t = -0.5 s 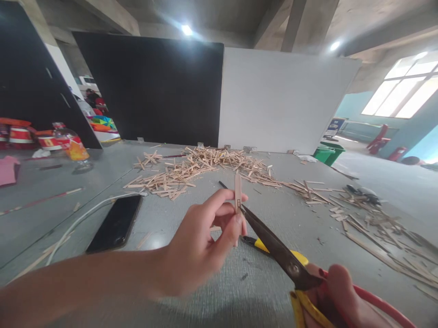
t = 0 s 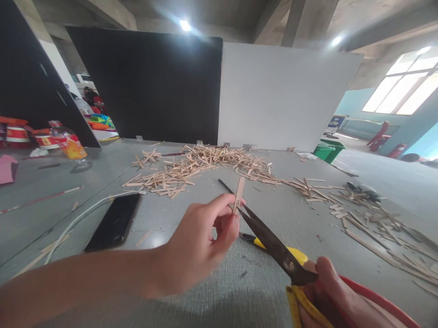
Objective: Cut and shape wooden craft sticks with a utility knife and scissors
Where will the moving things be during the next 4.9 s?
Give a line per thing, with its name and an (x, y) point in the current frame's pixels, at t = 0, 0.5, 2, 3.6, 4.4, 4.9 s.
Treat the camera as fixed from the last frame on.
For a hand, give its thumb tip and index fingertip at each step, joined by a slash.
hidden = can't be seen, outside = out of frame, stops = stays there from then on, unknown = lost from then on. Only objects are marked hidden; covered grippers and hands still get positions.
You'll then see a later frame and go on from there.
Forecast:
yellow and black utility knife: (274, 248) (274, 248) hidden hidden (309, 255) (306, 260)
notched wooden craft stick: (238, 198) (231, 187) (256, 219) (258, 230) (265, 225) (259, 213)
left hand: (243, 220)/(243, 223) (234, 201)/(235, 195) (261, 240)/(257, 260) (252, 249)/(237, 271) (263, 243)/(250, 270) (264, 229)/(253, 250)

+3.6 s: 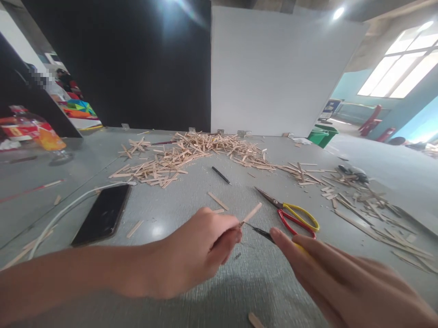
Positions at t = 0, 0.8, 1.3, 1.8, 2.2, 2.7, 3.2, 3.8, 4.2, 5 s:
yellow and black utility knife: hidden (301, 240) (298, 245) (301, 228) (301, 240) (297, 235) (274, 236) (266, 238) (260, 233) (277, 249)
notched wooden craft stick: (249, 217) (256, 211) (250, 199) (249, 196) (249, 201) (251, 203) (245, 224) (251, 229) (248, 225) (244, 217)
left hand: (243, 236)/(227, 259) (254, 230)/(240, 258) (256, 215)/(244, 237) (254, 210)/(251, 228) (253, 214)/(253, 209) (254, 219)/(253, 218) (251, 228)/(251, 232) (246, 240)/(253, 243) (248, 236)/(249, 242) (245, 228)/(247, 228)

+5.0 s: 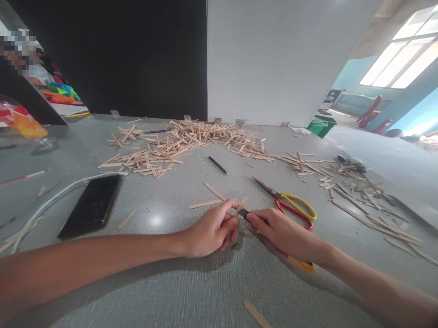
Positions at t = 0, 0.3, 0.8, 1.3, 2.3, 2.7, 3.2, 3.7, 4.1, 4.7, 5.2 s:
yellow and black utility knife: (275, 240) (251, 217) (272, 244) (261, 214) (255, 220) (266, 219) (273, 239) (258, 219) (268, 254) (271, 251) (282, 212)
notched wooden craft stick: (240, 207) (238, 206) (238, 204) (240, 203) (244, 216) (244, 209) (239, 205) (239, 202) (240, 202) (247, 201) (251, 204)
left hand: (242, 218)/(244, 218) (242, 219)/(240, 218) (244, 218)/(240, 216) (243, 213)/(244, 212) (245, 227)/(250, 230) (247, 223)/(246, 223) (244, 220)/(242, 220) (246, 216)/(240, 218) (247, 215)/(239, 213) (250, 214)/(242, 230) (240, 208)/(250, 204)
right hand: (246, 215)/(262, 234) (246, 217)/(253, 229) (243, 215)/(254, 238) (250, 209)/(262, 227) (257, 222)/(267, 228) (251, 215)/(264, 231) (245, 213)/(261, 232) (246, 213)/(258, 231) (242, 215)/(244, 238) (246, 211)/(249, 230) (260, 205)/(271, 221)

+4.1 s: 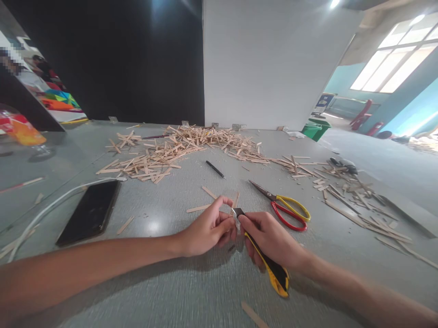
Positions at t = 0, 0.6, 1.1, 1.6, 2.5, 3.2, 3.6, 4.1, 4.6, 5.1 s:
yellow and black utility knife: (263, 254) (265, 251) (274, 213) (292, 225) (283, 241) (251, 233) (283, 254) (276, 253) (266, 244) (257, 232)
notched wooden craft stick: (235, 204) (242, 203) (246, 206) (258, 215) (252, 220) (247, 227) (244, 222) (240, 214) (239, 207) (237, 212)
left hand: (242, 216)/(235, 215) (244, 216)/(238, 231) (235, 210)/(245, 206) (231, 216)/(254, 206) (248, 233)/(259, 224) (237, 236)/(249, 234) (240, 229)/(247, 230) (237, 220)/(243, 222) (239, 215)/(236, 237) (238, 218)/(240, 242)
right hand: (237, 217)/(240, 239) (242, 213)/(244, 231) (254, 207)/(265, 222) (269, 218)/(270, 227) (266, 239)/(261, 243) (263, 248)/(255, 258) (254, 234)/(257, 250) (242, 222)/(254, 244) (242, 221)/(257, 241) (243, 227)/(250, 243)

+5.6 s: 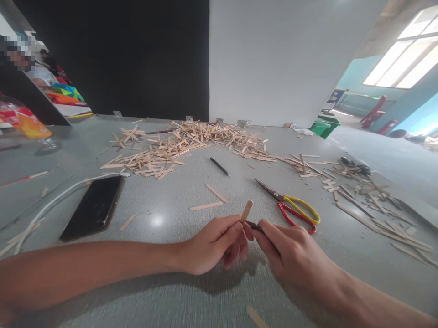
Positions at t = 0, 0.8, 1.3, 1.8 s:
left hand: (248, 222)/(250, 244) (244, 235)/(252, 231) (249, 231)/(253, 236) (250, 224)/(246, 244)
right hand: (254, 234)/(261, 251) (269, 241)/(270, 256) (256, 228)/(269, 245) (256, 228)/(269, 244)

